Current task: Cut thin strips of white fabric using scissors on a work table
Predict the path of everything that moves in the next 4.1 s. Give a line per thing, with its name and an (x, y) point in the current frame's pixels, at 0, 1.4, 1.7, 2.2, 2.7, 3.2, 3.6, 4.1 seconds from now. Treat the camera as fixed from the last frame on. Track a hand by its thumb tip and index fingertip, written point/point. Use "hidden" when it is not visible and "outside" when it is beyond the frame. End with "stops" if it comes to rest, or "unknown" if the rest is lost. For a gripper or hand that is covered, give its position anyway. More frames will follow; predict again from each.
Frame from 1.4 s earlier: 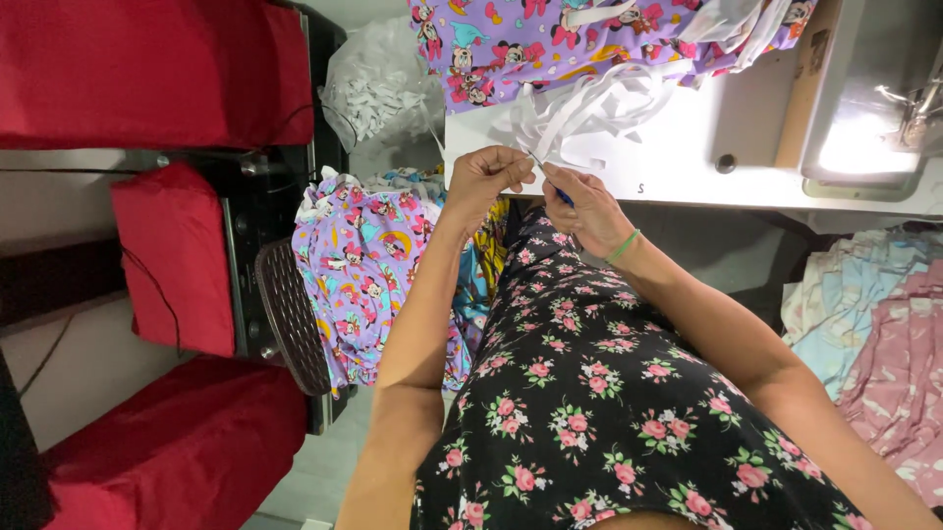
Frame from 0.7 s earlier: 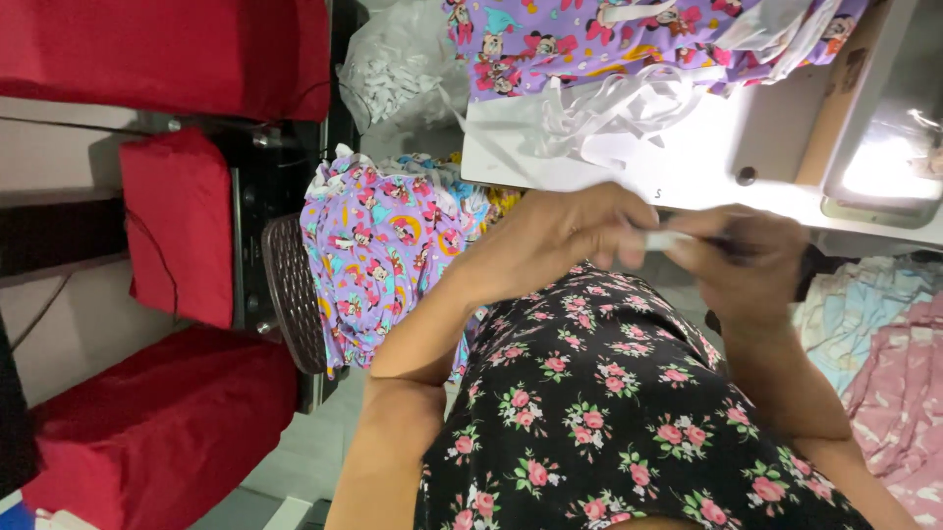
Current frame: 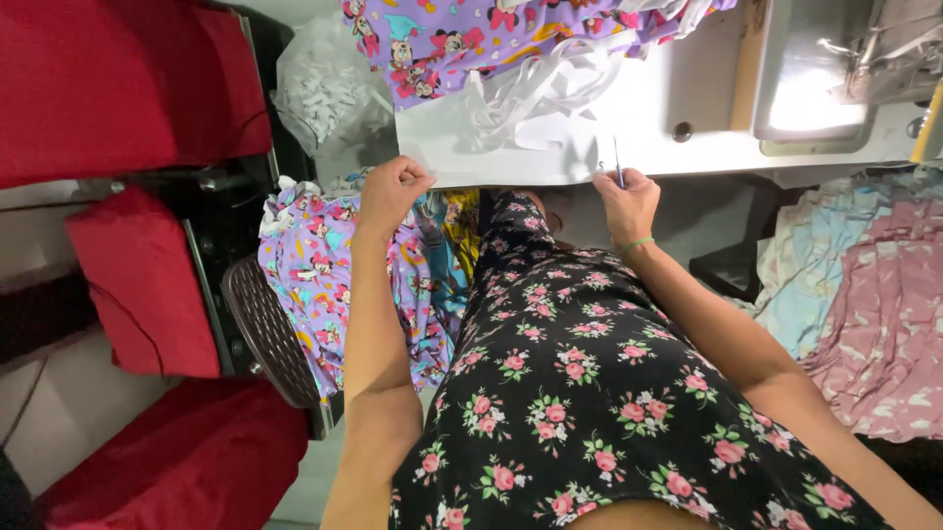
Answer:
blue thread snips: (619, 168) (521, 187) (498, 191) (481, 201) (497, 195) (667, 166) (620, 170) (619, 168)
long white fabric strip: (508, 180) (468, 151) (467, 155) (451, 167) (463, 189) (492, 190) (486, 187) (485, 186)
left hand: (435, 184)/(426, 182) (463, 157)/(462, 148) (465, 164)/(463, 155) (449, 172)/(444, 163) (459, 190)/(459, 175) (401, 211)/(401, 211) (400, 194)/(396, 193) (390, 195)/(392, 193)
right hand: (597, 178)/(600, 184) (521, 173)/(509, 193) (485, 173)/(482, 197) (463, 183)/(464, 208) (459, 209)/(475, 195) (642, 173)/(657, 164) (597, 179)/(599, 184) (595, 179)/(599, 182)

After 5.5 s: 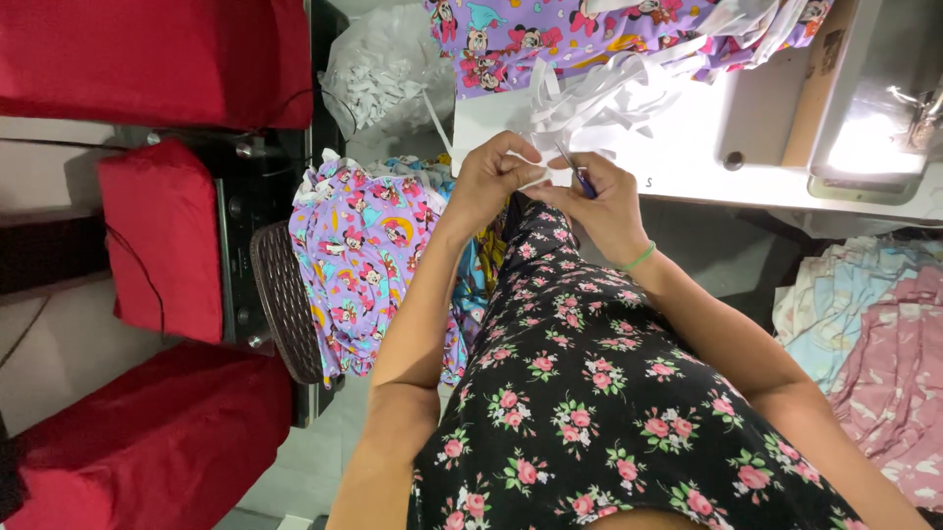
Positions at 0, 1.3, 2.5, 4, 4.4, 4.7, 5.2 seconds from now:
blue thread snips: (579, 174) (676, 184) (582, 184) (699, 174) (675, 172) (672, 170) (727, 133)
long white fabric strip: (533, 171) (545, 175) (557, 148) (596, 238) (546, 179) (544, 179) (523, 129)
left hand: (545, 171)/(540, 157) (460, 169)/(456, 164) (554, 160)/(549, 144) (544, 270)/(552, 259) (468, 172)/(461, 167) (454, 176)/(450, 169) (467, 163)/(468, 156)
right hand: (538, 192)/(552, 168) (649, 185)/(655, 186) (580, 166)/(570, 194) (659, 187)/(662, 187) (655, 186)/(656, 188) (651, 189)/(655, 188) (704, 142)/(707, 146)

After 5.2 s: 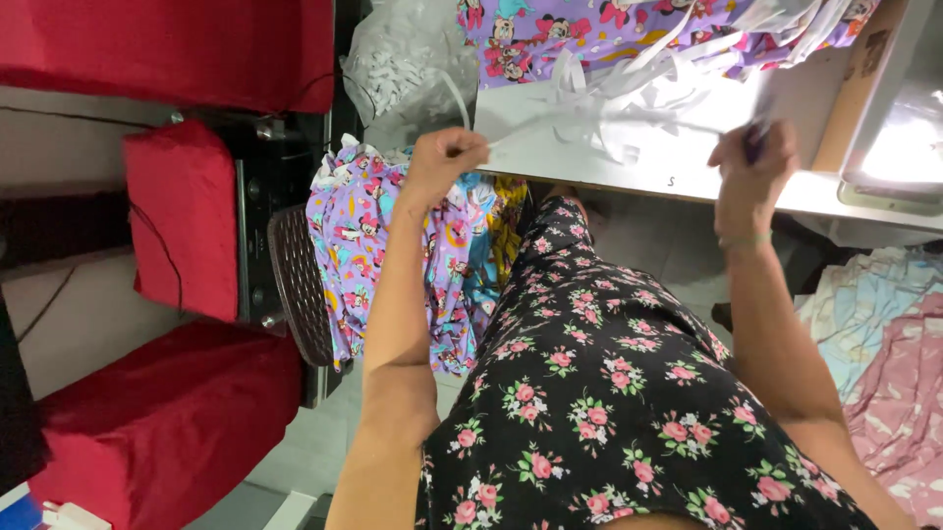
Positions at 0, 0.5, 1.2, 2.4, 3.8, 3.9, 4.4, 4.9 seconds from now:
blue thread snips: (757, 132) (599, 195) (601, 180) (692, 182) (592, 181) (585, 181) (587, 182) (825, 163)
long white fabric strip: (545, 121) (573, 147) (565, 167) (564, 174) (567, 142) (565, 147) (556, 151) (627, 202)
left hand: (487, 153)/(488, 147) (568, 158)/(564, 149) (555, 169)/(551, 155) (480, 166)/(478, 164) (557, 152)/(556, 140) (559, 153)/(555, 144) (553, 149)/(542, 143) (523, 226)/(531, 206)
right hand: (731, 141)/(735, 145) (595, 173)/(582, 198) (582, 175)/(583, 185) (667, 190)/(672, 189) (592, 161)/(576, 192) (583, 160)/(567, 189) (581, 159)/(577, 193) (745, 199)/(764, 177)

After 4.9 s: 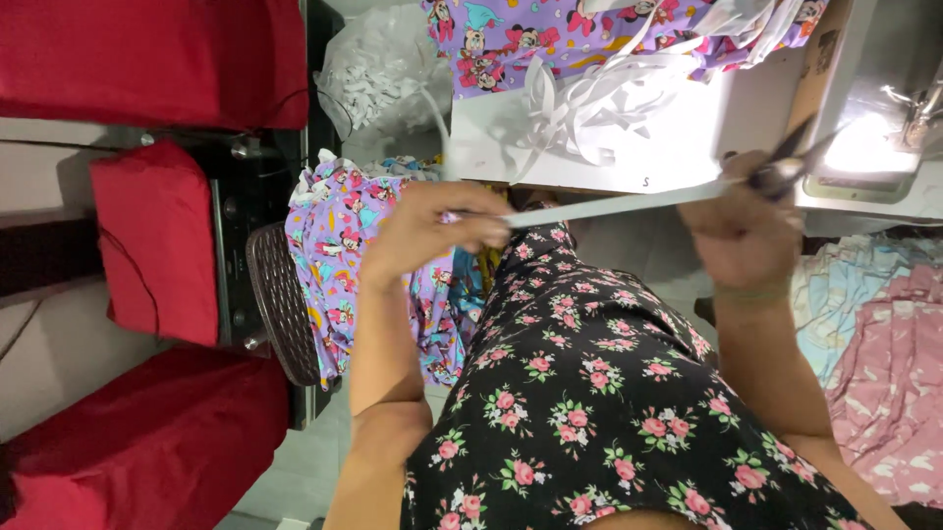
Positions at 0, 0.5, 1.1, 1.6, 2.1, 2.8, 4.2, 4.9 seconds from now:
blue thread snips: (788, 162) (670, 183) (673, 181) (627, 182) (566, 184) (665, 139) (709, 126) (709, 126)
long white fabric strip: (604, 208) (546, 182) (538, 184) (545, 135) (542, 151) (452, 112) (401, 102) (401, 104)
bunch of cut white fabric strips: (601, 103) (601, 103) (601, 103) (601, 103) (601, 103) (601, 103) hidden outside
left hand: (504, 237)/(510, 216) (457, 176)/(453, 171) (442, 178)/(443, 173) (531, 153)/(529, 139) (541, 161)/(532, 150) (481, 144)/(474, 136) (467, 154)/(469, 149) (498, 142)/(494, 132)
right hand: (717, 199)/(733, 178) (645, 190)/(652, 189) (643, 186)/(652, 188) (722, 97)/(693, 104) (562, 164)/(552, 197) (653, 140)/(669, 151) unknown

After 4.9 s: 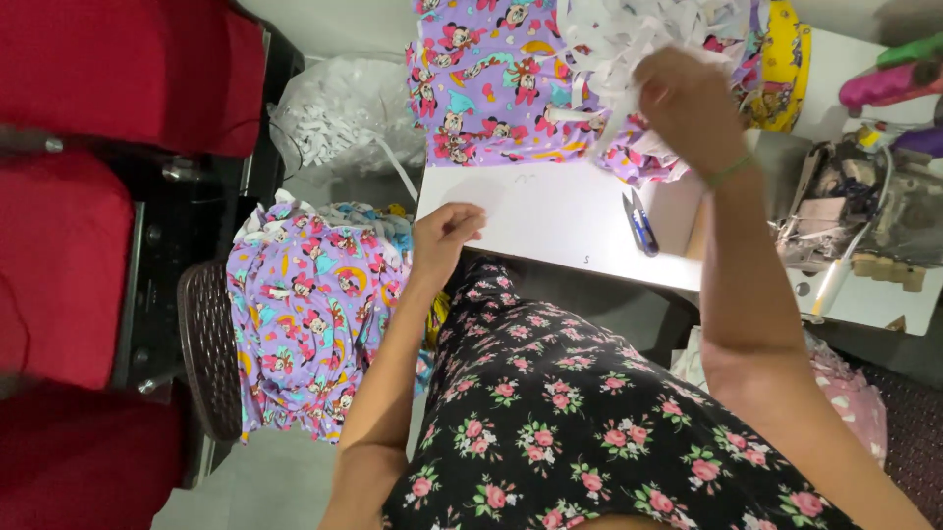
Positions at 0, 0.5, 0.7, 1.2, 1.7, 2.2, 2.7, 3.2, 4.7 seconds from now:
blue thread snips: (639, 222) (639, 222) (639, 222) (639, 222) (639, 222) (639, 222) (630, 219) (572, 250) (633, 273)
long white fabric strip: (401, 172) (583, 252) (675, 293) (531, 246) (513, 246) (521, 247) (486, 241) (550, 224) (531, 260)
left hand: (486, 219)/(483, 209) (593, 244)/(593, 230) (565, 313)/(562, 306) (466, 244)/(455, 240) (433, 233)/(428, 227) (431, 230)/(430, 225) (437, 230)/(435, 223) (560, 220)/(559, 203) (447, 250)/(442, 248)
right hand: (623, 106)/(624, 105) (597, 252)/(598, 246) (773, 268)/(760, 270) (601, 263)/(602, 266) (595, 263)/(600, 263) (613, 255)/(620, 253) (631, 226)/(638, 225) (578, 249)/(565, 256) (612, 275)/(617, 276)

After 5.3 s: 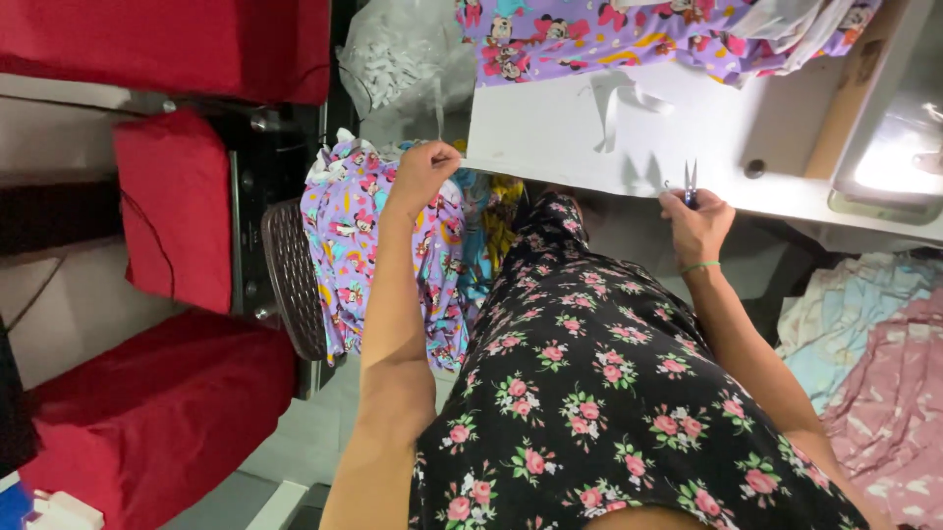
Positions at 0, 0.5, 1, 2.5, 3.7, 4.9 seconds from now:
blue thread snips: (690, 188) (786, 112) (603, 184) (594, 168) hidden (801, 120)
long white fabric strip: (560, 178) (606, 81) (593, 132) (570, 131) (638, 173) (570, 100)
left hand: (464, 163)/(462, 160) (528, 129)/(526, 120) (586, 146)/(583, 132) (566, 130)/(559, 117) (501, 180)/(502, 178) (493, 132)/(495, 124)
right hand: (664, 195)/(670, 198) (758, 93)/(767, 114) (600, 161)/(586, 179) (597, 153)/(579, 181) (773, 187)/(784, 194) (744, 119)/(758, 130)

